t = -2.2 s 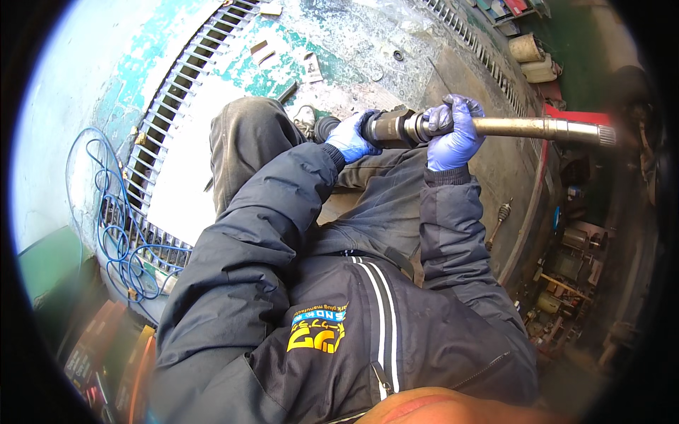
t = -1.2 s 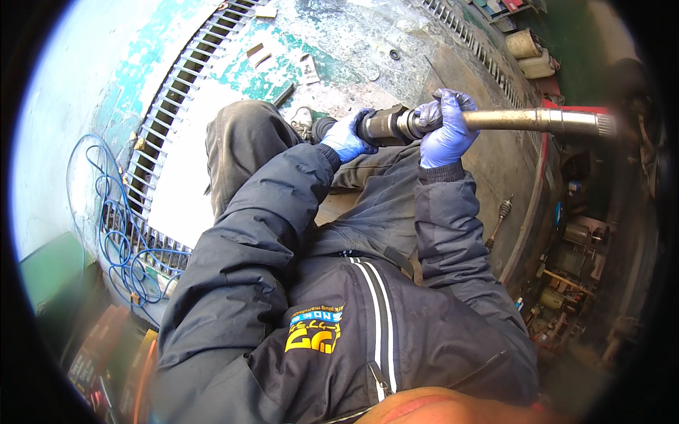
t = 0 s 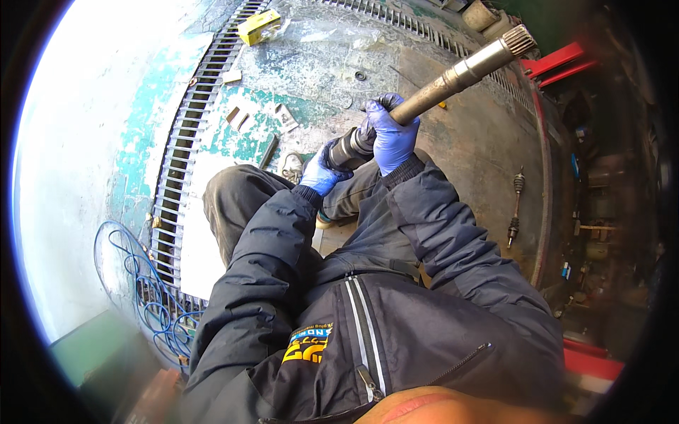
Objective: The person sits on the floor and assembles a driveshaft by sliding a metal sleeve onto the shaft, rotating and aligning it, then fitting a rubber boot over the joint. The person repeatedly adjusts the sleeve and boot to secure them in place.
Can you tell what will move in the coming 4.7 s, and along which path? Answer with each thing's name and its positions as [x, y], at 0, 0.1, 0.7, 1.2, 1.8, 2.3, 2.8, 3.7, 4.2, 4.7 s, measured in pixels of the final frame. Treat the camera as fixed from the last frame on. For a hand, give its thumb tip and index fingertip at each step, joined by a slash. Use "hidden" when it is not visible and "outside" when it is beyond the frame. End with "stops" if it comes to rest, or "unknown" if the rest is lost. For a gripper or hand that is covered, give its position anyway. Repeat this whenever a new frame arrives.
driveshaft with metal joint sleeve and rubber boots: [352, 148] [352, 149] [353, 148] [350, 149] [351, 150] [351, 150] [351, 150] [343, 145] [342, 145] [343, 135]
left hand: [352, 176]/[342, 145] [352, 175]/[341, 144] [354, 175]/[342, 143] [351, 173]/[339, 143] [351, 176]/[342, 144] [352, 175]/[342, 145] [349, 174]/[343, 145] [337, 162]/[333, 142] stops
right hand: [370, 112]/[372, 110] [369, 107]/[372, 110] [372, 105]/[375, 109] [364, 108]/[369, 112] [367, 107]/[375, 111] [366, 112]/[375, 116] [368, 110]/[375, 119] [350, 95]/[351, 106] [345, 93]/[348, 100] [343, 112]/[343, 100]

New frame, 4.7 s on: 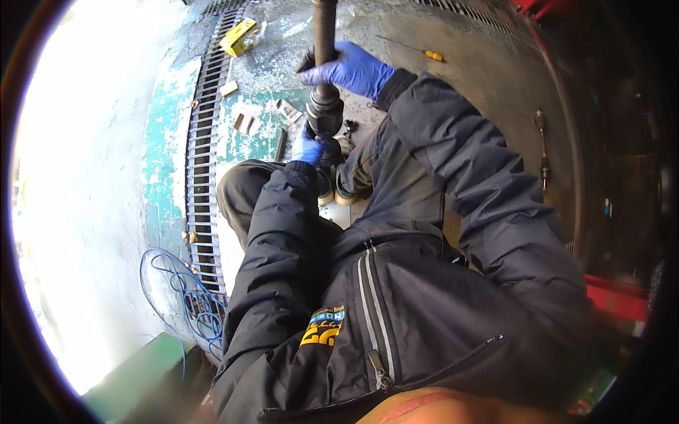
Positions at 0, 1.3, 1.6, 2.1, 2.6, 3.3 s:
left hand: [336, 138]/[325, 115] [322, 142]/[317, 118] [322, 140]/[318, 118] [328, 134]/[321, 111] stops
right hand: [303, 83]/[302, 73] [291, 58]/[293, 57] stops

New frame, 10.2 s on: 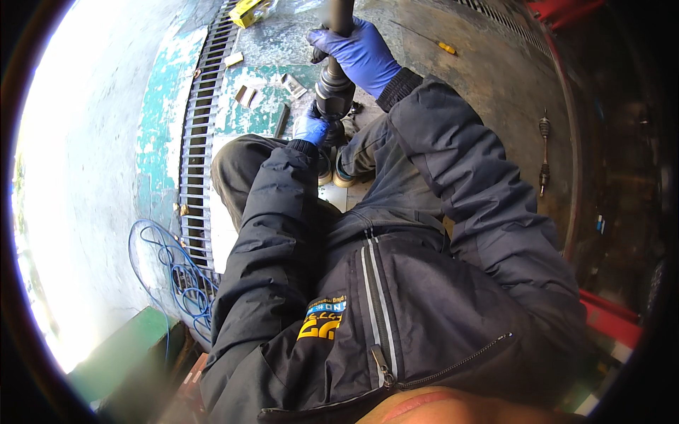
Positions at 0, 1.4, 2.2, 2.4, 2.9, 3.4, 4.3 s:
driveshaft with metal joint sleeve and rubber boots: [334, 92] [341, 91] [335, 83] [334, 79] [337, 73] [331, 71] [326, 69]
left hand: [339, 118]/[333, 99] [351, 123]/[334, 86] [331, 121]/[355, 90] [337, 114]/[349, 88] [344, 104]/[348, 83] [341, 98]/[341, 80] [331, 92]/[338, 76]
right hand: [311, 40]/[312, 39] [334, 59]/[342, 52] [337, 44]/[343, 36] [333, 40]/[338, 32] [332, 35]/[336, 28] [325, 34]/[330, 26] [314, 36]/[318, 29]

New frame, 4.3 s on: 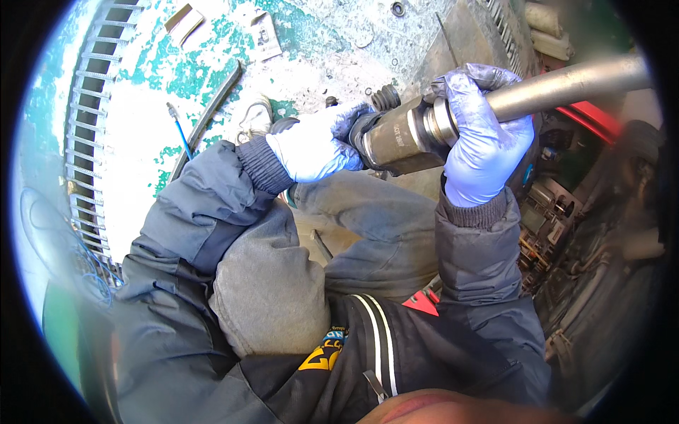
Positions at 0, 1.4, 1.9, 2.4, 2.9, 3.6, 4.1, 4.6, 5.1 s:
driveshaft with metal joint sleeve and rubber boots: [403, 138] [405, 138] [408, 139] [408, 134] [403, 121] [400, 117] [402, 113] [400, 111] [397, 109]
left hand: [375, 171]/[389, 126] [366, 169]/[389, 141] [369, 171]/[392, 140] [369, 169]/[391, 135] [372, 165]/[392, 128] [378, 162]/[392, 121] [377, 165]/[389, 123] [375, 164]/[385, 120] [375, 159]/[381, 119]
right hand: [457, 81]/[472, 71] [458, 85]/[470, 70] [458, 85]/[474, 69] [448, 80]/[467, 61] [441, 61]/[450, 47] [459, 52]/[463, 42] [471, 53]/[477, 44] stops

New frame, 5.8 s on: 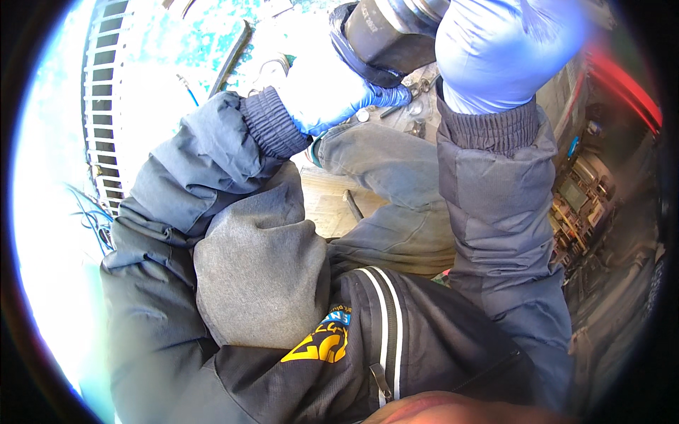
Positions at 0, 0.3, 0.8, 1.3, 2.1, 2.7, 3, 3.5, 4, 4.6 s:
driveshaft with metal joint sleeve and rubber boots: [390, 32] [387, 31] [384, 30] [383, 27] [386, 31] [375, 68] [389, 78] [379, 80] [377, 89] [399, 124]
left hand: [394, 95]/[393, 29] [404, 95]/[403, 31] [384, 93]/[390, 49] [386, 95]/[387, 61] [368, 102]/[379, 48] [355, 114]/[385, 62] [358, 139]/[384, 69] [345, 134]/[377, 73] [338, 139]/[370, 72] [343, 159]/[389, 95]
right hand: outside outside outside outside outside [476, 29]/[528, 37] [492, 37]/[548, 53] [477, 39]/[511, 25] [453, 33]/[484, 21] [447, 110]/[494, 110]

